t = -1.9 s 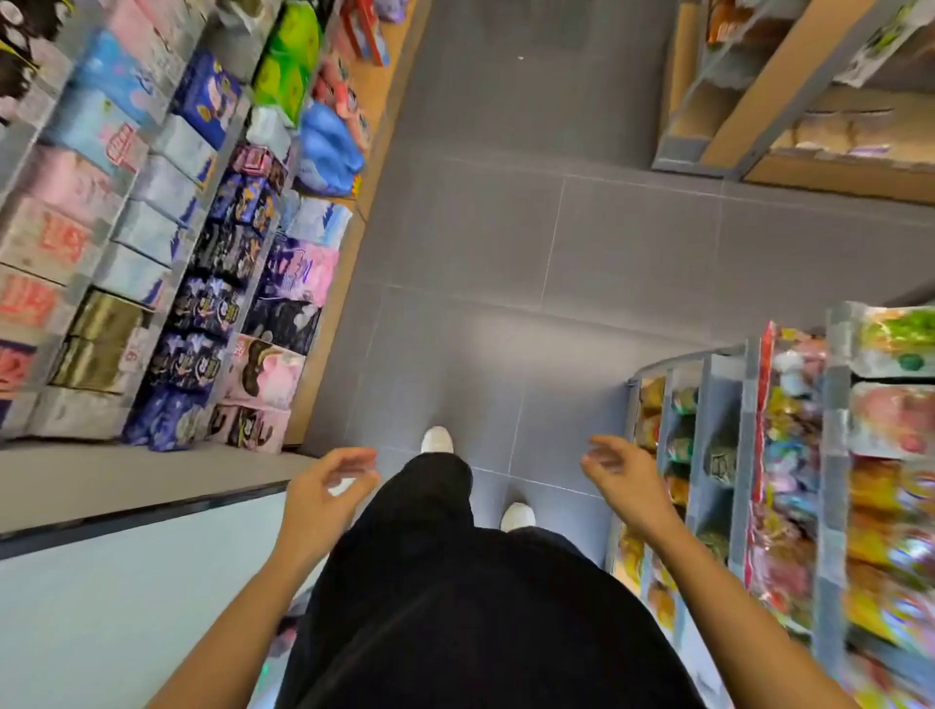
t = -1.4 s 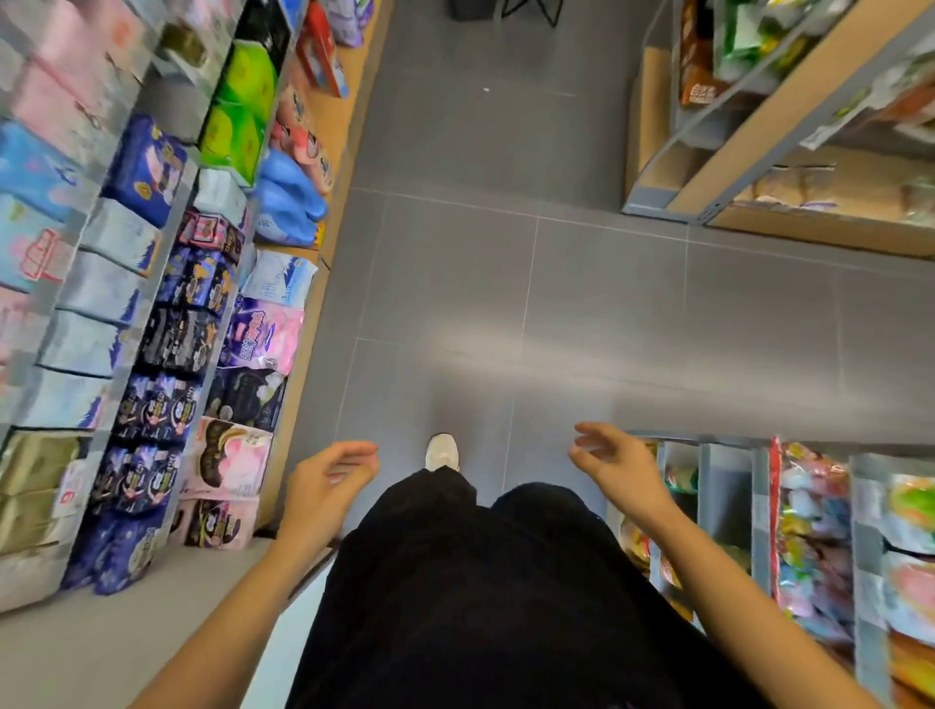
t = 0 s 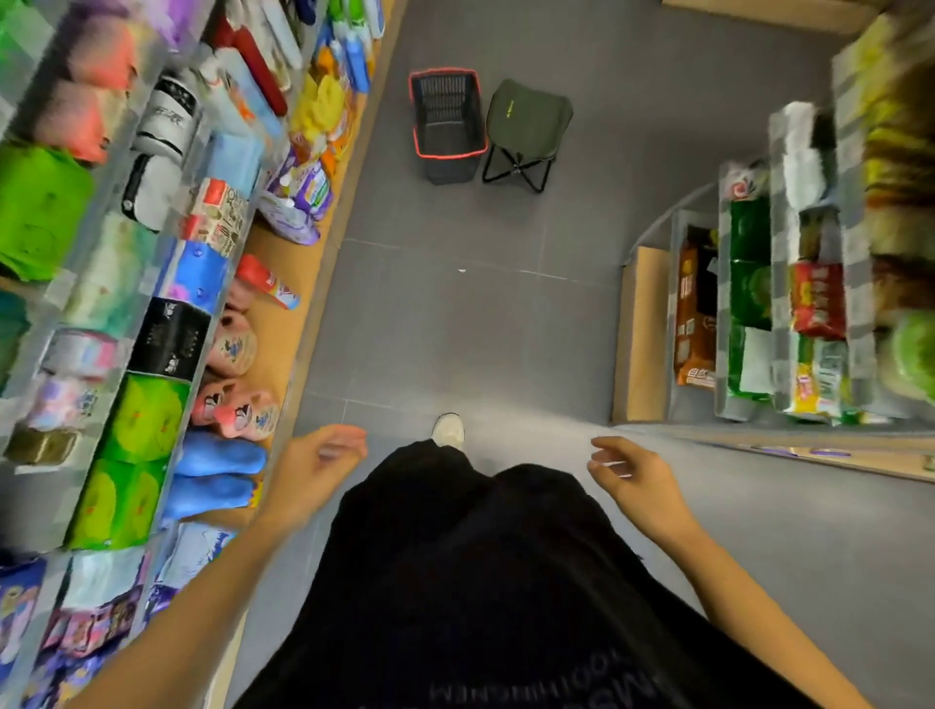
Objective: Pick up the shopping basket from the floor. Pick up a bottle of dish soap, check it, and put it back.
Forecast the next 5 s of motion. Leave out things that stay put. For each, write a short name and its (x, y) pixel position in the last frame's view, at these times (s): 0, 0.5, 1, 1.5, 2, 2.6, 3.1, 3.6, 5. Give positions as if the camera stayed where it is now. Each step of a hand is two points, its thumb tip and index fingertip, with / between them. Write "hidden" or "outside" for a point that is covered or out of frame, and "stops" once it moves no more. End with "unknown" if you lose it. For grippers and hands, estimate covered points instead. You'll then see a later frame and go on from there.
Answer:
amber dish soap bottle with orange pump: hidden (337, 85) (337, 85) (337, 85) (337, 85) (337, 85) (337, 85) (357, 69) (435, 71)
left hand: (360, 454)/(367, 442) (461, 199)/(469, 183) (472, 67)/(476, 58) outside outside outside (384, 53)/(381, 62) (376, 34)/(354, 45) (459, 27)/(431, 37)
right hand: (591, 465)/(590, 447) (642, 248)/(639, 241) (623, 6)/(617, 6) outside outside outside (333, 65)/(316, 56) (356, 29)/(347, 24) (433, 3)/outside

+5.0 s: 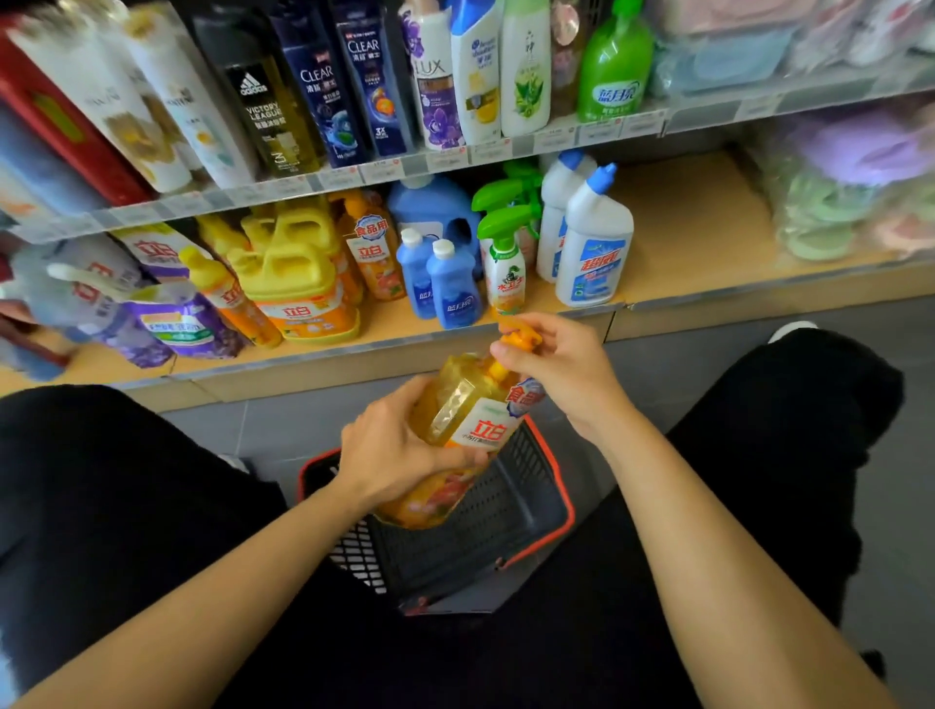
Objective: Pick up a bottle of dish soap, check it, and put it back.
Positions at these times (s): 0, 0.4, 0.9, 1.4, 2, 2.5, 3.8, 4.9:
amber dish soap bottle with orange pump: (456, 431) (460, 495) (484, 439) (483, 434) (465, 346) (453, 318) (457, 340) (458, 347)
left hand: (488, 449)/(445, 386) (460, 511)/(478, 456) (494, 496)/(458, 411) (503, 458)/(476, 398) (409, 347)/(414, 315) (395, 346)/(400, 287) (413, 328)/(431, 298) (387, 285)/(399, 266)
right hand: (493, 347)/(500, 323) (524, 407)/(504, 382) (520, 410)/(524, 382) (540, 380)/(544, 341) (436, 358)/(447, 309) (449, 284)/(441, 285) (421, 341)/(433, 285) (429, 326)/(437, 287)

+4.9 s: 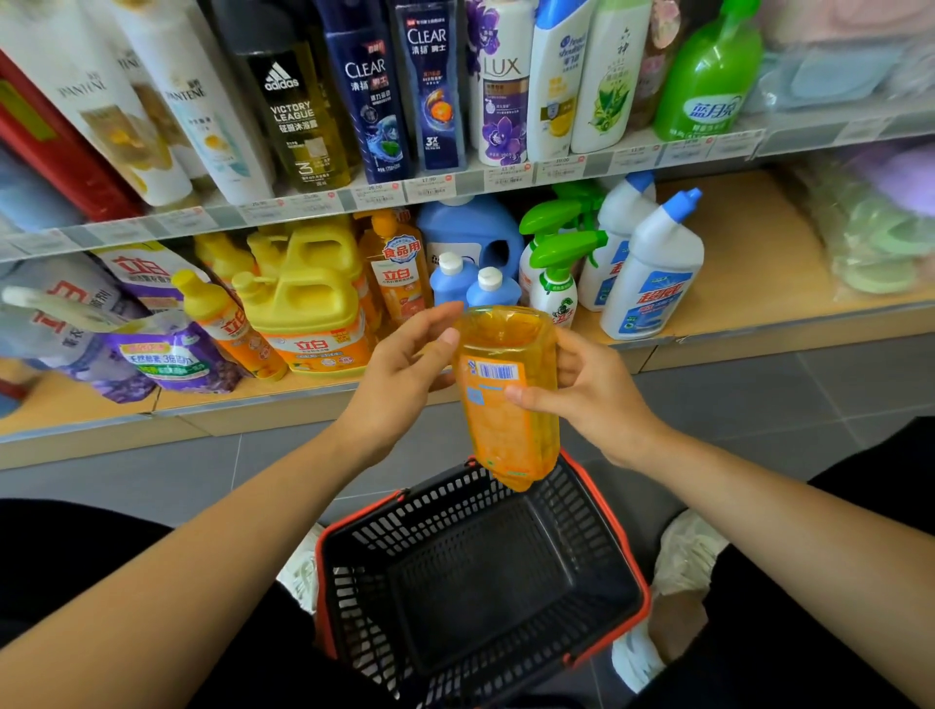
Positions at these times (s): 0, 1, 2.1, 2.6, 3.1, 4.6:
amber dish soap bottle with orange pump: (510, 395) (507, 363) (485, 362) (459, 389) (465, 437) (436, 436)
left hand: (450, 334)/(460, 309) (486, 410)/(481, 349) (483, 351)/(483, 317) (441, 338)/(447, 308) (416, 341)/(430, 305) (380, 337)/(394, 308)
right hand: (507, 390)/(513, 339) (527, 344)/(539, 300) (526, 362)/(515, 361) (447, 418)/(452, 322) (458, 426)/(433, 352) (415, 409)/(401, 368)

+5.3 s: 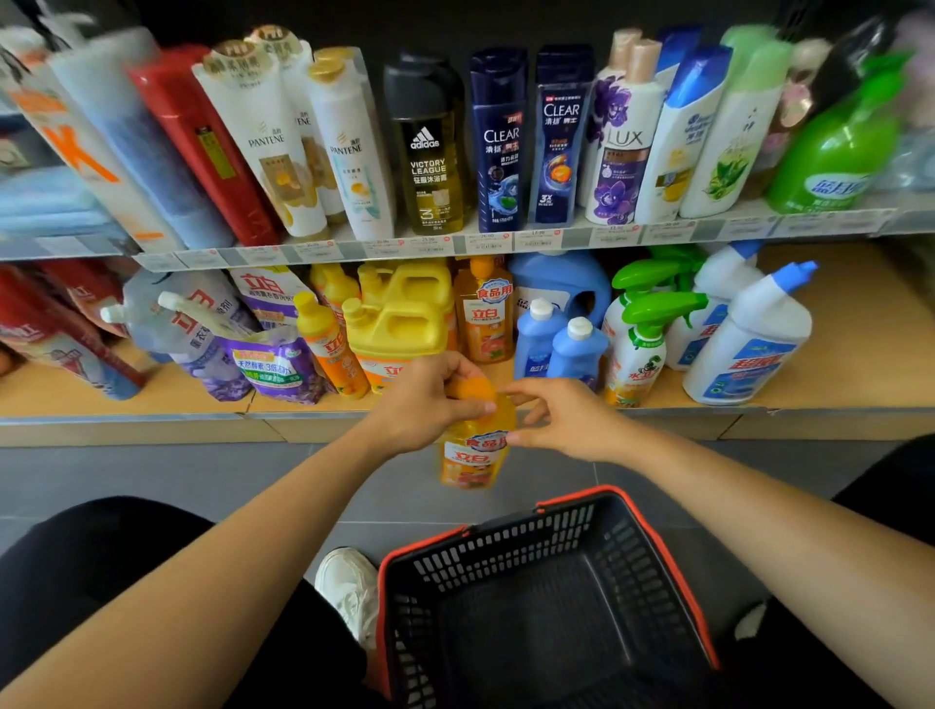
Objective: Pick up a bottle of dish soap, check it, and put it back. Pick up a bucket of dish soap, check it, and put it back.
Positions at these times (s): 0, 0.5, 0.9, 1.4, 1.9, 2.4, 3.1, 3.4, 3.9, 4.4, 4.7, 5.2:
amber dish soap bottle with orange pump: (475, 434) (453, 472) (436, 480) stops
large yellow dish soap jug with handle: (394, 341) (394, 341) (394, 341) (414, 336) (463, 377) (489, 321) (515, 410) (525, 434) (534, 374) (509, 334) (498, 375) (521, 377)
left hand: (492, 407)/(480, 385) (445, 455)/(437, 443) (360, 355)/(345, 354) (374, 315)/(376, 298) (420, 334)/(429, 301) (450, 314)/(448, 287) (490, 322)/(508, 319) (476, 340)/(508, 327) (478, 421)/(482, 370) (464, 351)/(434, 296) (501, 406)/(488, 309) (514, 391)/(519, 336)
right hand: (503, 438)/(495, 385) (481, 399)/(478, 374) (399, 344)/(409, 292) (412, 316)/(416, 309) (470, 323)/(473, 315) (473, 311)/(488, 293) (515, 355)/(534, 339) (561, 361)/(566, 342) (587, 305)/(605, 308) (610, 305)/(612, 288) (516, 422)/(522, 318) (510, 422)/(531, 334)

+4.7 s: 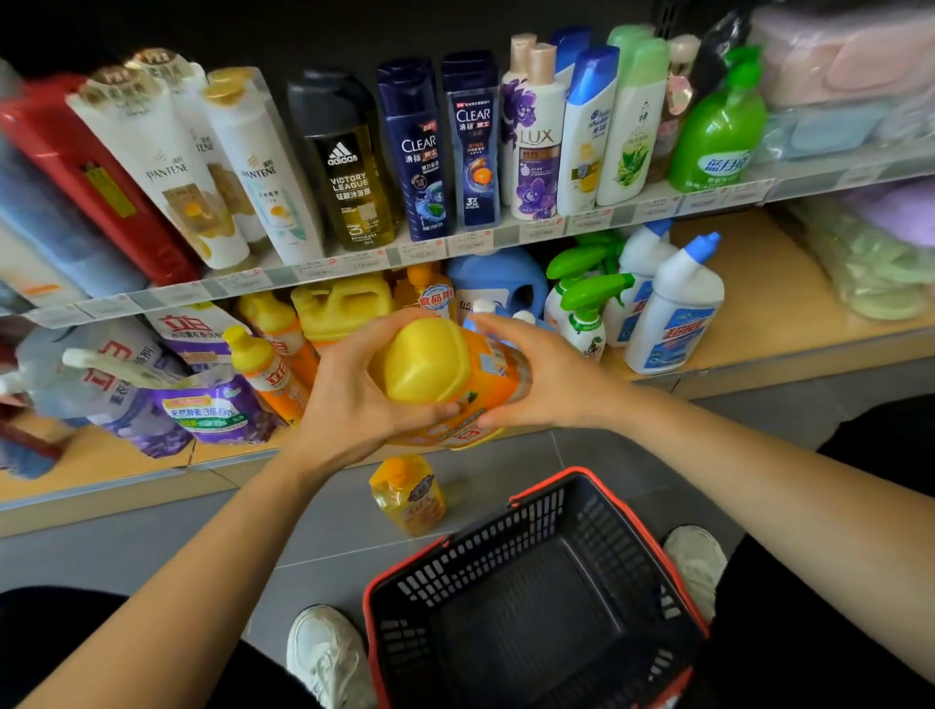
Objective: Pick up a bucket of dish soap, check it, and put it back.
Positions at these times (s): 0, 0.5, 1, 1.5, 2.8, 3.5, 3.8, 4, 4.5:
large yellow dish soap jug with handle: (453, 380) (475, 378) (471, 383) (456, 387) (428, 343) (272, 488) (297, 521) (328, 528) (351, 515)
left hand: (461, 410)/(433, 316) (471, 393)/(467, 338) (433, 374)/(430, 323) (375, 347)/(387, 338) (365, 411)/(381, 419) (276, 427)/(252, 439) (305, 473)/(289, 480) (330, 491)/(315, 503) (295, 422)/(280, 418)
right hand: (478, 423)/(467, 320) (471, 424)/(478, 334) (481, 411)/(493, 331) (479, 414)/(488, 331) (470, 331)/(460, 314) (395, 482)/(389, 449) (382, 488)/(376, 469) (385, 477)/(387, 465) (393, 463)/(398, 453)

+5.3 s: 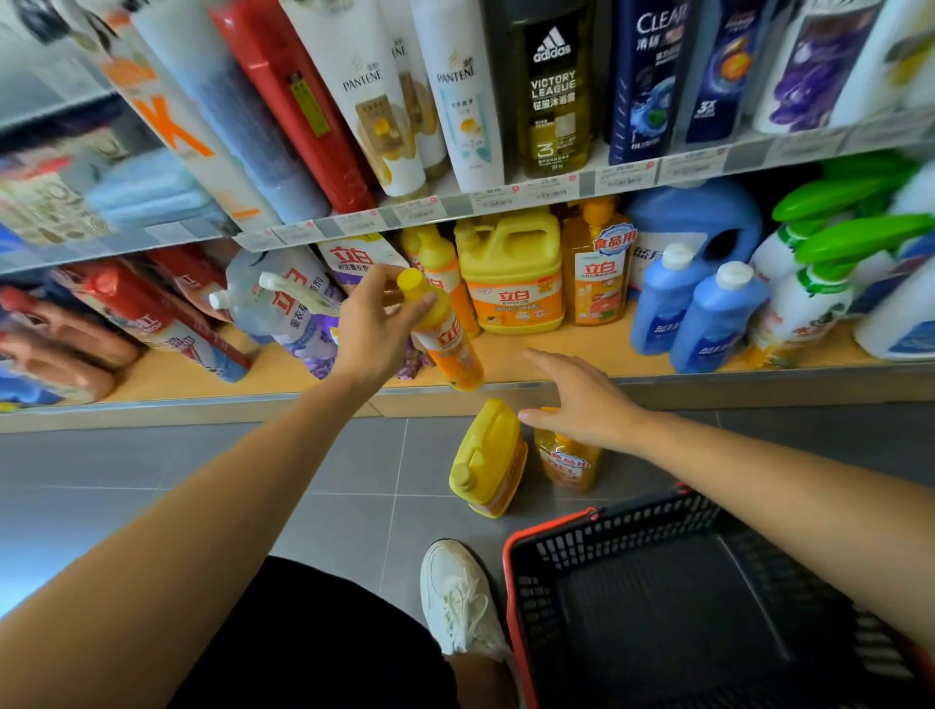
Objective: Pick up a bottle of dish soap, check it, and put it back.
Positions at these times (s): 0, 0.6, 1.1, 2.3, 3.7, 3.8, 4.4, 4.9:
slim yellow dish soap bottle with orange label: (441, 330) (588, 395) (631, 396) (657, 407) (648, 413) (655, 391) (653, 322) (625, 384)
left hand: (430, 295)/(413, 287) (565, 319)/(550, 291) (620, 311)/(622, 277) (634, 313)/(637, 261) (571, 311)/(595, 280) (586, 332)/(596, 306) (635, 401)/(592, 343) (655, 377)/(612, 329)
right hand: (517, 415)/(522, 344) (553, 414)/(579, 345) (609, 406)/(618, 339) (638, 418)/(626, 340) (649, 411)/(625, 356) (655, 392)/(634, 334) (719, 301)/(719, 343) (634, 444)/(616, 350)

